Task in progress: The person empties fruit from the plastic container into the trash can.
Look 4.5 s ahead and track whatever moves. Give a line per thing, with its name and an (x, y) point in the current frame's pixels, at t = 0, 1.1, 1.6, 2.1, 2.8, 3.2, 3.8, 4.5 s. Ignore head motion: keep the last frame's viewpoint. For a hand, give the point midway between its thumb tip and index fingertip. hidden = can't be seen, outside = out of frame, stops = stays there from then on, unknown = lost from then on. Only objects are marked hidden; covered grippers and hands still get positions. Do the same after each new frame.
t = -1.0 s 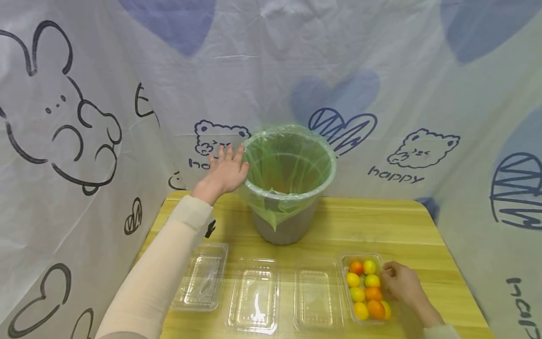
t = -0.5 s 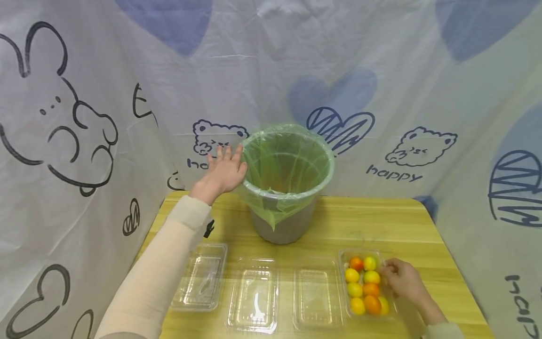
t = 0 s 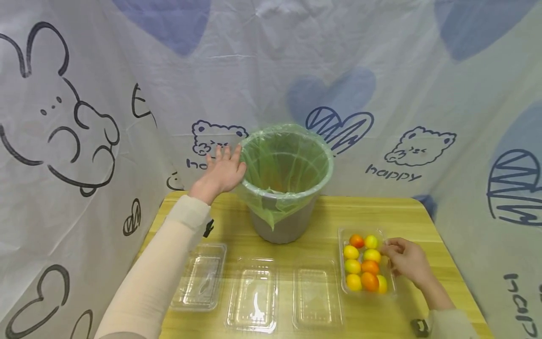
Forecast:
clear plastic container: (365, 262) (365, 185) (345, 173) (317, 150) (300, 136) stops
bunch of small yellow and orange fruit: (364, 265) (363, 189) (342, 174) (317, 155) (300, 140) (296, 142) (294, 148) (297, 154)
right hand: (375, 241) (378, 171) (359, 158) (336, 141) (318, 129) (314, 131) (314, 130) (317, 128)

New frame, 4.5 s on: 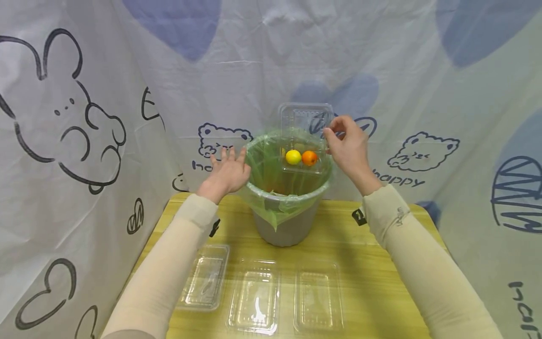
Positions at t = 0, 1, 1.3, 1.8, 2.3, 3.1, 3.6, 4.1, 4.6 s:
clear plastic container: (305, 138) (303, 136) (301, 137) (302, 136) (319, 133) (365, 159) (374, 199) (381, 233) (377, 264)
right hand: (322, 131) (321, 129) (321, 130) (319, 130) (339, 126) (386, 150) (393, 186) (396, 214) (390, 243)

